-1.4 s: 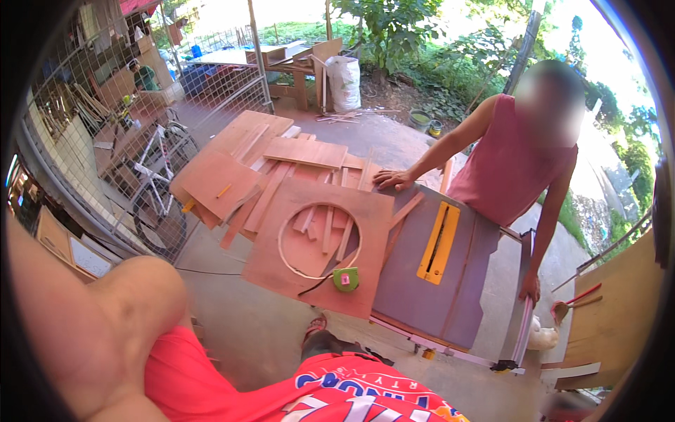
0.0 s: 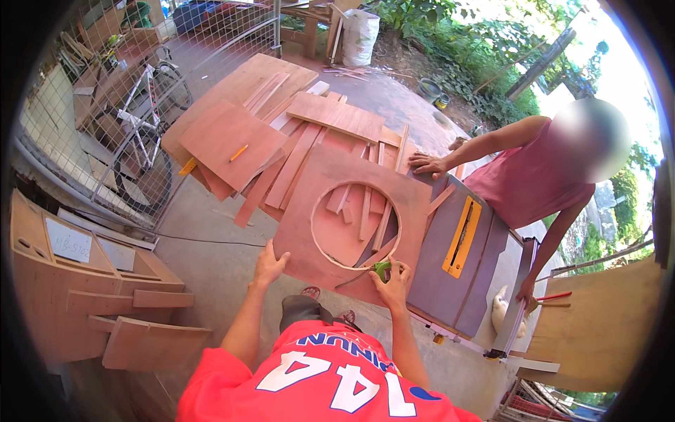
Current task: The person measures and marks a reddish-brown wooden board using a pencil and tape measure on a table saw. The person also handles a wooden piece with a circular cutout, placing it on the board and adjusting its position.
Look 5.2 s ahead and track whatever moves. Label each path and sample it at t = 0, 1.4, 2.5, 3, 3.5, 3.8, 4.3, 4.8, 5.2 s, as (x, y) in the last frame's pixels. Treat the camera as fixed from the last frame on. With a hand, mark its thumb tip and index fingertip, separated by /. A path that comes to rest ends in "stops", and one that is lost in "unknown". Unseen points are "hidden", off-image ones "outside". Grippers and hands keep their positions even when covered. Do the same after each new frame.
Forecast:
green tape measure: (383, 270) (359, 289) (371, 310) (370, 312) (373, 333) (381, 356) (394, 390) (419, 397) (429, 377)
left hand: (288, 254)/(271, 238) (346, 315)/(367, 283) (369, 313)/(365, 311) (360, 321)/(360, 315) (358, 336)/(361, 329) (367, 354)/(370, 344) (381, 390)/(385, 375) (406, 399)/(410, 387) (411, 379)/(419, 366)
right hand: (374, 278)/(391, 259) (342, 298)/(370, 285) (374, 312)/(364, 317) (417, 350)/(408, 351) (423, 377)/(411, 379) (419, 390)/(411, 389) (406, 407)/(397, 407) (411, 414)/(406, 411) (428, 411)/(425, 408)

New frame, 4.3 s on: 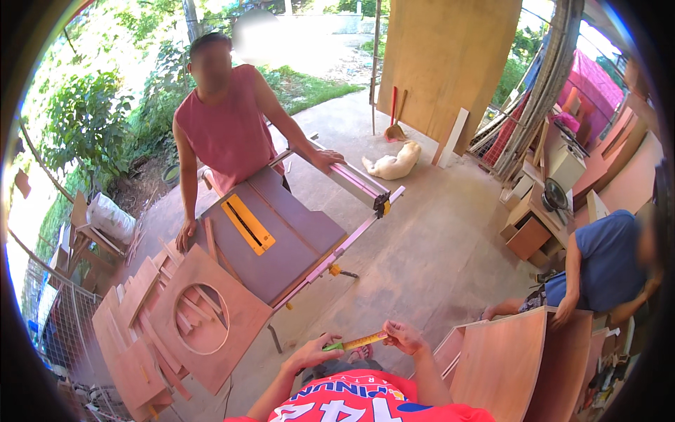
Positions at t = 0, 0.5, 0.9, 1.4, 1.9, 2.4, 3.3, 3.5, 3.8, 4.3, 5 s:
green tape measure: (333, 347) (359, 322) (336, 312) (330, 305) (335, 307) (332, 312) (342, 308) (346, 309) (348, 313) (302, 265) (293, 269)
left hand: (342, 353)/(339, 339) (367, 329)/(367, 316) (344, 319)/(345, 303) (339, 312)/(338, 297) (343, 313)/(343, 300) (340, 317)/(340, 302) (350, 312)/(348, 299) (353, 314)/(351, 298) (355, 317)/(353, 301) (317, 273)/(301, 258) (303, 277)/(282, 260)
right hand: (388, 325)/(386, 333) (404, 318)/(399, 322) (404, 302)/(400, 304) (441, 265)/(437, 270) (416, 285)/(411, 292) (395, 298)/(391, 303) (373, 308)/(373, 311) (363, 311)/(361, 314) (360, 311)/(359, 318) (381, 300)/(381, 306) (455, 311)/(454, 315)

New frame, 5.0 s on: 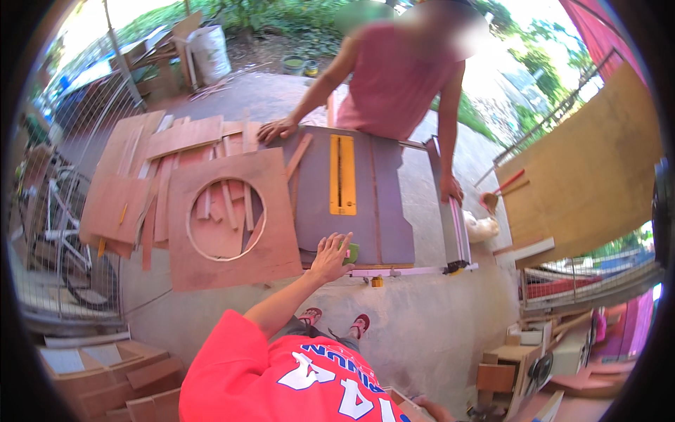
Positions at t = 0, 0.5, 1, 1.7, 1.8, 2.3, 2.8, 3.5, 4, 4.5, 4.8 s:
wooden panel with circular cutout: (226, 219) (226, 219) (226, 219) (238, 220) (237, 219) (222, 192) (217, 192) (222, 190) (221, 188) (200, 193) (199, 191)
left hand: (350, 265)/(348, 236) (237, 269)/(236, 266) (185, 256)/(188, 250) (190, 239)/(182, 236) (189, 237)/(182, 236) (169, 216)/(165, 213) (166, 210)/(159, 195) (139, 211)/(173, 193) (110, 261)/(143, 236) (128, 206)/(128, 196) (128, 195)/(117, 181)
right hand: (414, 385)/(410, 387) (383, 292)/(380, 294) (313, 245)/(308, 243) (298, 219)/(313, 219) (295, 217)/(308, 219) (307, 199)/(308, 200) (309, 205)/(314, 190) (305, 195)/(302, 188) (302, 196)/(305, 183) (304, 200)/(307, 185) (304, 201)/(307, 189)

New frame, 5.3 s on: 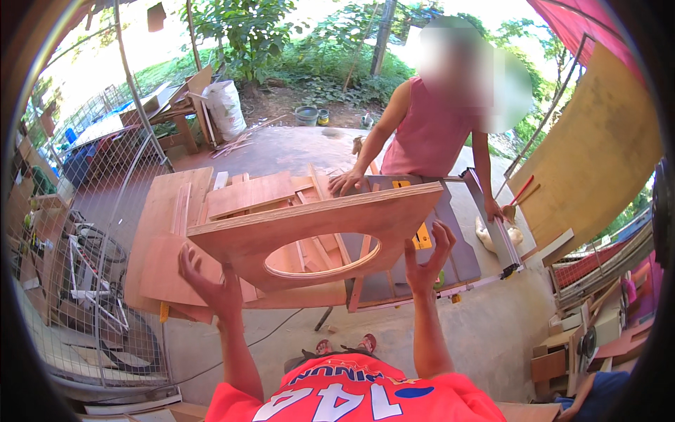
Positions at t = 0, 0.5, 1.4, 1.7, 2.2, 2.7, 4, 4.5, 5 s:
green tape measure: (439, 280) (439, 280) (439, 280) (439, 280) (439, 280) (439, 280) (354, 329) (339, 322) (337, 329)
wooden panel with circular cutout: (322, 246) (322, 246) (322, 239) (314, 258) (304, 267) (301, 262) stops
left hand: (225, 256)/(188, 247) (259, 292)/(239, 285) (266, 273)/(255, 271) (264, 293)/(253, 298) (256, 298)/(240, 304) (262, 300)/(247, 292) (339, 316)/(340, 315) (340, 320)/(340, 309) (315, 314)/(315, 313)
right hand: (405, 243)/(430, 226) (382, 272)/(404, 256) (389, 252)/(390, 253) (382, 269)/(388, 274) (360, 272)/(368, 275) (392, 272)/(396, 272) (356, 346)/(353, 314) (358, 302)/(332, 315) (340, 330)/(335, 322)

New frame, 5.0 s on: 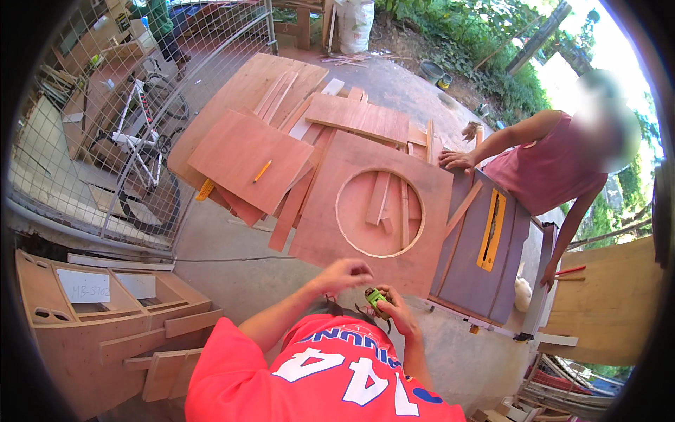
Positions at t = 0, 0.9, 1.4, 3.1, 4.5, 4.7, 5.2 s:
green tape measure: (379, 302) (377, 303) (372, 304) (440, 292) stops
orange pencil: (262, 171) (346, 252) (346, 282) (282, 237) (319, 251) (341, 257) (351, 271)
left hand: (366, 274)/(365, 272) (343, 255)/(342, 256) (345, 292)/(341, 291) (283, 236)/(276, 239) (319, 248)/(315, 245) (339, 254)/(342, 249) (354, 273)/(356, 268)
right hand: (379, 303)/(376, 290) (367, 305)/(371, 296) (364, 310)/(367, 295) (430, 293)/(431, 286) (434, 288)/(435, 283) stops

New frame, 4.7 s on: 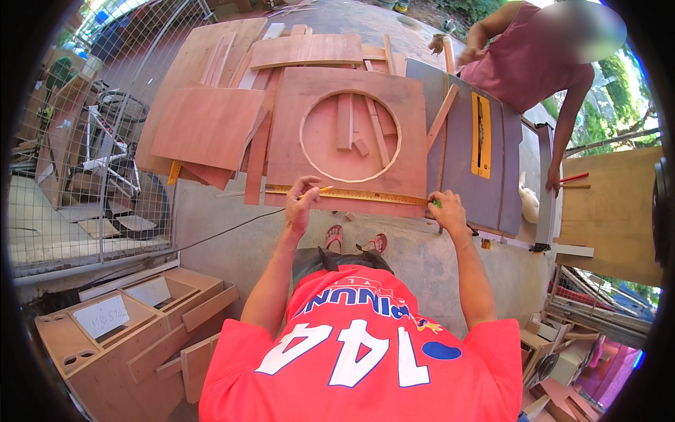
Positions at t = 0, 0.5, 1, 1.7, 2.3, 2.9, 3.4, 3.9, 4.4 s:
orange pencil: (316, 192) (333, 205) (334, 208) (333, 205) (335, 204) (341, 229) (335, 208) stops
left hand: (316, 190)/(319, 184) (339, 206)/(339, 201) (340, 208)/(339, 203) (340, 208)/(337, 203) (342, 202)/(339, 199) (346, 228)/(343, 224) (339, 208)/(339, 202) stops

